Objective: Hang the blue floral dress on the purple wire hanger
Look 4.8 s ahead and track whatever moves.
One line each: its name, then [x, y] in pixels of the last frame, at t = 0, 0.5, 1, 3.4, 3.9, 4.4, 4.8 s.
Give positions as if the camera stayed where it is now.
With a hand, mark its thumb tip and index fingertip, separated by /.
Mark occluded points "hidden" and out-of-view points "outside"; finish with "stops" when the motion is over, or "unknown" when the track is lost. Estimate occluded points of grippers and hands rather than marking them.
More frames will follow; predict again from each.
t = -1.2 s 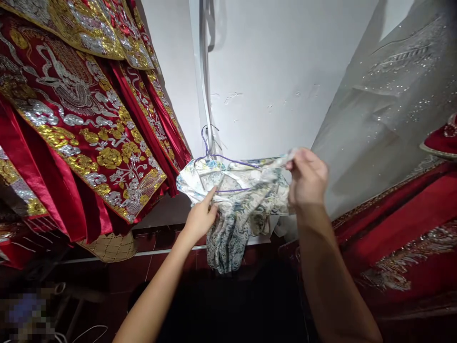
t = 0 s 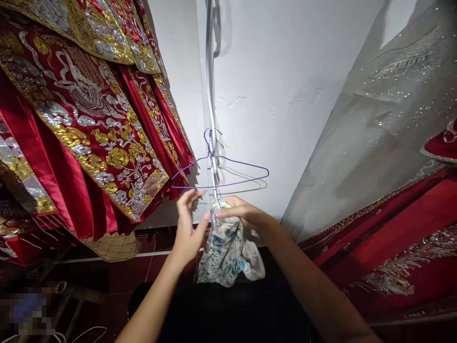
blue floral dress: [228, 248] [246, 247] [237, 233] [220, 209] [223, 275] [210, 214] [213, 203]
purple wire hanger: [216, 170] [216, 170] [216, 170] [206, 149] [194, 194] [233, 158] [223, 156]
left hand: [209, 215]/[197, 193] [231, 238]/[234, 215] [223, 234]/[222, 206] [185, 167]/[180, 161] [210, 174]/[215, 179] [173, 183]/[186, 182] [194, 214]/[190, 208]
right hand: [217, 217]/[217, 216] [240, 234]/[238, 231] [227, 198]/[222, 200] [298, 148]/[256, 163] [231, 216]/[231, 180] [253, 188]/[259, 160] [247, 179]/[251, 148]

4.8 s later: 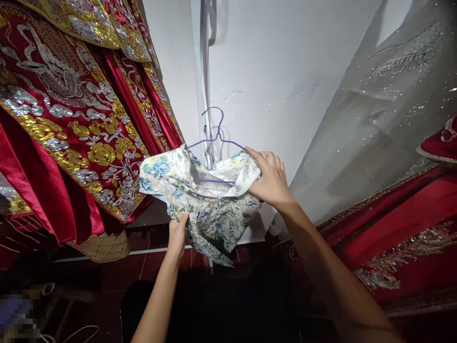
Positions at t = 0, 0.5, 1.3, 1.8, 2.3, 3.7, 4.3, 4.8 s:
blue floral dress: [207, 202] [202, 220] [209, 209] [204, 215] [202, 214] [224, 202] [230, 256] [222, 231]
purple wire hanger: [216, 152] [201, 168] [205, 147] [209, 167] stops
left hand: [187, 212]/[183, 206] [173, 229]/[179, 222] [187, 226]/[184, 220] [193, 239]/[190, 234] [203, 245]/[192, 232] unknown
right hand: [242, 177]/[246, 145] [235, 192]/[236, 165] [238, 174]/[240, 146] [223, 223]/[219, 230] [214, 238]/[216, 254] [218, 223]/[217, 237] [228, 223]/[217, 226] [226, 182]/[220, 176]

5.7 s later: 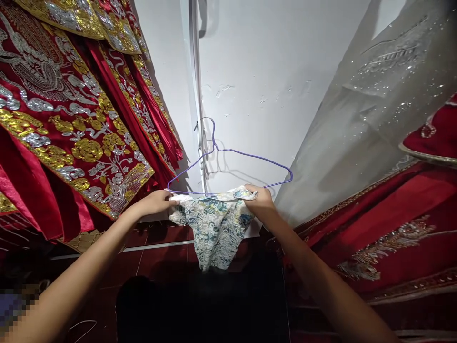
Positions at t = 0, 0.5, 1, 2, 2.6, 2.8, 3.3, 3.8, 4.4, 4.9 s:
blue floral dress: [214, 224] [214, 220] [223, 213] [177, 245] [173, 233] [187, 208] [217, 210] [205, 199] [202, 214] [210, 208]
purple wire hanger: [225, 167] [219, 165] [201, 156] [160, 184] [156, 169] [169, 136] [198, 163] stops
left hand: [178, 199]/[171, 203] [179, 176]/[184, 171] [182, 168]/[182, 163] [177, 194]/[168, 206] [146, 161]/[142, 148] [158, 175]/[159, 159] [210, 223]/[209, 228] [207, 215]/[199, 213] [204, 167]/[196, 163] [204, 194]/[204, 171]
right hand: [243, 197]/[248, 201] [251, 192]/[256, 167] unknown

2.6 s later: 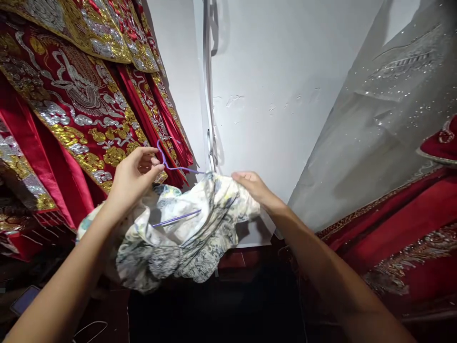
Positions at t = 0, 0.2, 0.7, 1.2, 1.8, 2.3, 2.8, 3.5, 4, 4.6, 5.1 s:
blue floral dress: [189, 233] [201, 210] [229, 214] [217, 203] [216, 216] [223, 211] [237, 218] [218, 259] [220, 265] [218, 230] [213, 228]
purple wire hanger: [175, 173] [188, 144] [215, 168] stops
left hand: [166, 166]/[162, 155] [177, 179]/[178, 164] [222, 227]/[220, 232] [219, 218]/[211, 216] [217, 171]/[210, 169] [216, 198]/[216, 176] [195, 171]/[193, 164] [222, 244]/[221, 226] [208, 262]/[214, 249] [190, 233]/[185, 241] [176, 227]/[181, 229]
right hand: [231, 175]/[229, 186] [246, 141]/[247, 155] [276, 169]/[273, 177] [216, 232]/[215, 236] [231, 208]/[228, 201] [230, 153]/[228, 162] [290, 204]/[286, 205] [211, 213]/[205, 225] [225, 240]/[213, 231] [248, 189]/[243, 175] [241, 188]/[241, 192]

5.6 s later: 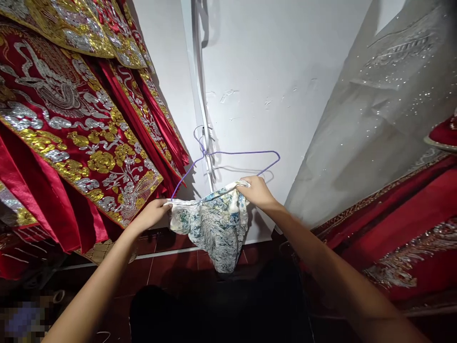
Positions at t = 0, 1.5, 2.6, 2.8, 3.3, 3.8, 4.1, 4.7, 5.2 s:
blue floral dress: [218, 226] [226, 203] [217, 223] [224, 206] [213, 201] [215, 218] [211, 214] [213, 211] [226, 215]
purple wire hanger: [218, 167] [201, 146] [239, 163] [227, 147] [208, 147] [211, 168] stops
left hand: [175, 204]/[175, 208] [182, 162]/[181, 168] [175, 183]/[186, 187] [172, 197]/[182, 198] [181, 198]/[177, 194] [190, 229]/[187, 224] [193, 232]/[199, 229] [216, 245]/[216, 239] [227, 246]/[228, 245]

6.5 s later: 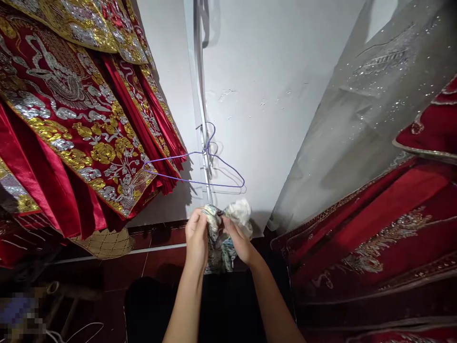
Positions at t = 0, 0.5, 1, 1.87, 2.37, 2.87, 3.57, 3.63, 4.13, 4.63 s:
blue floral dress: [225, 236] [227, 230] [208, 231] [207, 225] [219, 215] [215, 211] [203, 274] [189, 278] [192, 215] [218, 210]
purple wire hanger: [199, 167] [199, 167] [199, 167] [222, 170] [208, 158] [206, 158] [185, 194] [184, 208] [187, 149] hidden
left hand: [202, 212]/[207, 216] [213, 234]/[213, 232] [198, 241]/[191, 247] [184, 174]/[192, 167] [176, 170]/[173, 173] [173, 169]/[173, 175] [203, 190]/[206, 195] [203, 203]/[206, 208] [169, 170]/[167, 156] [207, 222]/[207, 227]
right hand: [226, 220]/[216, 223] [248, 189]/[248, 190] [218, 184]/[219, 191] [249, 194]/[241, 180] unknown

